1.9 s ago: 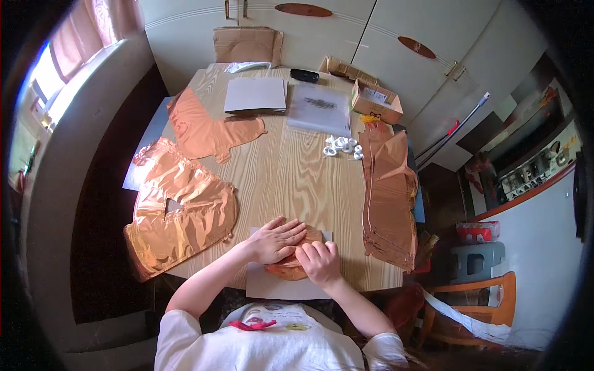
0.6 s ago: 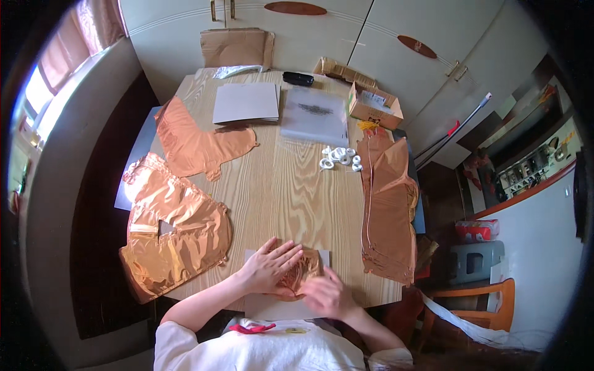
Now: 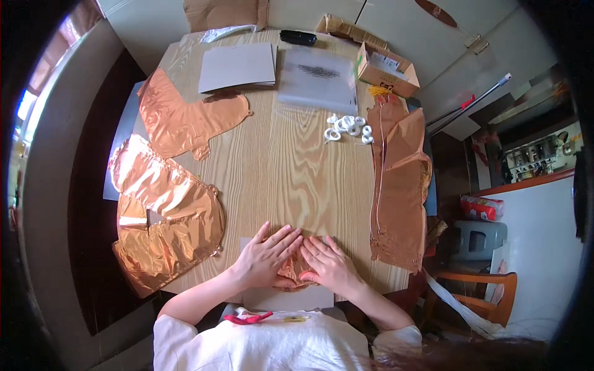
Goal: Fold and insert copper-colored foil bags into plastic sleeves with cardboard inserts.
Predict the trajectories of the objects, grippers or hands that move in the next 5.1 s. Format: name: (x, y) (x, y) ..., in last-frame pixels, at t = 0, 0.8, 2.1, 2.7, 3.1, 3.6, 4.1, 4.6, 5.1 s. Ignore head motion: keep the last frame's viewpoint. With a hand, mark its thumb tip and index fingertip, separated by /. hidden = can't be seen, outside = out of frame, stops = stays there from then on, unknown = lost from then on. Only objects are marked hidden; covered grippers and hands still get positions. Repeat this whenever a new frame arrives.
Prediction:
folded copper foil bag: (293, 264) (289, 263) (297, 255) (291, 259) (287, 261) (278, 278) (199, 260) (266, 258) (286, 251)
cardboard insert printed FALL: (288, 280) (288, 280) (288, 280) (309, 313) (407, 275) (365, 239) (311, 271) (299, 257) (292, 257)
left hand: (296, 283)/(299, 236) (279, 282)/(275, 232) (304, 270)/(297, 231) unknown
right hand: (301, 277)/(303, 247) (305, 285)/(301, 245) (305, 278)/(306, 248) (326, 323)/(322, 318) (422, 296)/(419, 291) (394, 249)/(404, 230) (288, 291)/(283, 281) (324, 262)/(324, 247) (306, 247)/(307, 219)

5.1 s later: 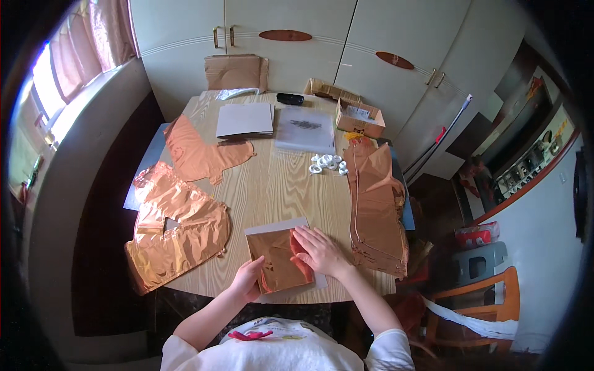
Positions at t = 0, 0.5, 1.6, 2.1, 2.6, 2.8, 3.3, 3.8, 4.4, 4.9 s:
folded copper foil bag: (280, 261) (280, 263) (284, 263) (283, 263) (283, 262) (282, 262) (280, 262) (296, 268) stops
left hand: (262, 256)/(273, 258) (258, 266)/(264, 259) (271, 295)/(264, 243) (271, 290)/(267, 240) (290, 279)/(290, 243) (290, 278)/(292, 244) (266, 246)/(268, 227) (267, 295)/(263, 281) (250, 275)/(263, 266) (264, 278)/(266, 265)
right hand: (297, 256)/(297, 232) (293, 259)/(295, 232) (304, 282)/(295, 234) unknown

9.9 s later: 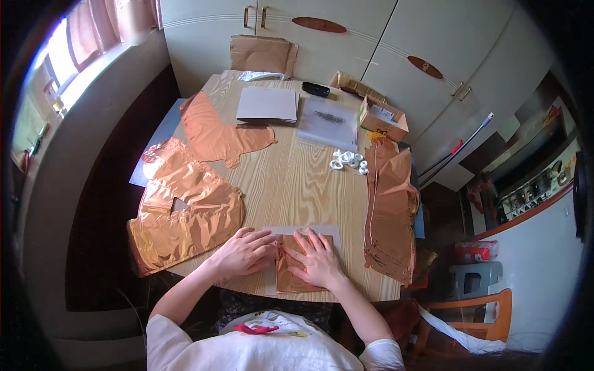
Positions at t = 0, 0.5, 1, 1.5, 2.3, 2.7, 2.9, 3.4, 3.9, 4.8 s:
left hand: (268, 265)/(275, 248) (273, 274)/(278, 255) (281, 278)/(283, 255) (279, 284)/(281, 257) (271, 281)/(274, 261) (282, 265)/(285, 234) (282, 272)/(282, 233) (281, 289)/(280, 238) (277, 286)/(271, 231) (289, 289)/(284, 246)
right hand: (288, 269)/(285, 247) (289, 270)/(287, 244) (289, 271)/(287, 243) (289, 271)/(287, 243) (288, 274)/(281, 249) (288, 275)/(282, 249) (288, 275)/(283, 249) (287, 282)/(290, 240) (287, 282)/(288, 238) (316, 288)/(324, 238)

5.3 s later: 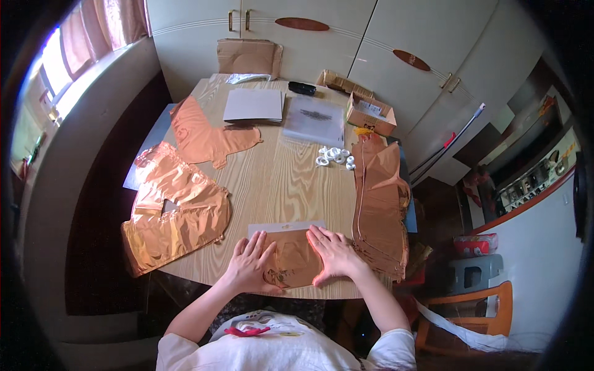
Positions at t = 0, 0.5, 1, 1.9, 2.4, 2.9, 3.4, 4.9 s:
left hand: (280, 292)/(270, 241) (257, 290)/(255, 234) (292, 285)/(289, 245) (287, 291)/(288, 248) unknown
right hand: (315, 286)/(312, 231) (308, 297)/(310, 240) (306, 295)/(310, 240) (322, 291)/(312, 281) (318, 293)/(311, 284) (319, 294)/(312, 286) (319, 296)/(308, 284) (317, 280)/(315, 277)

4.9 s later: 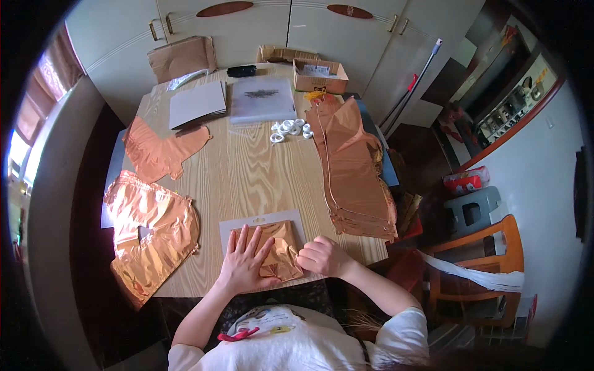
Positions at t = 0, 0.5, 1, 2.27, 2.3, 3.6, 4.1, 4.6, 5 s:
folded copper foil bag: (267, 252) (266, 253) (267, 253) (248, 273) (249, 272) (223, 271) (228, 280) (225, 285) (253, 278)
cardboard insert printed FALL: (264, 249) (264, 249) (264, 250) (244, 264) (245, 263) (217, 265) (223, 275) (220, 280) (245, 275)
clear plastic sleeve: (263, 99) (263, 99) (263, 99) (263, 99) (263, 99) (251, 201) (263, 208) (260, 212) (257, 214)
left hand: (280, 280)/(271, 237) (279, 281)/(271, 237) (280, 282)/(271, 237) (238, 291)/(240, 286) (236, 288)/(237, 283) (220, 296)/(219, 288) (226, 304)/(230, 300) (224, 310)/(224, 303) (245, 303)/(242, 294)
right hand: (303, 262)/(300, 259) (303, 273)/(300, 264) (297, 277)/(287, 226) (265, 157)/(264, 140) (265, 131)/(267, 117) (255, 220)/(250, 202) (263, 237)/(263, 222) (257, 237)/(257, 225) (254, 237)/(257, 236)

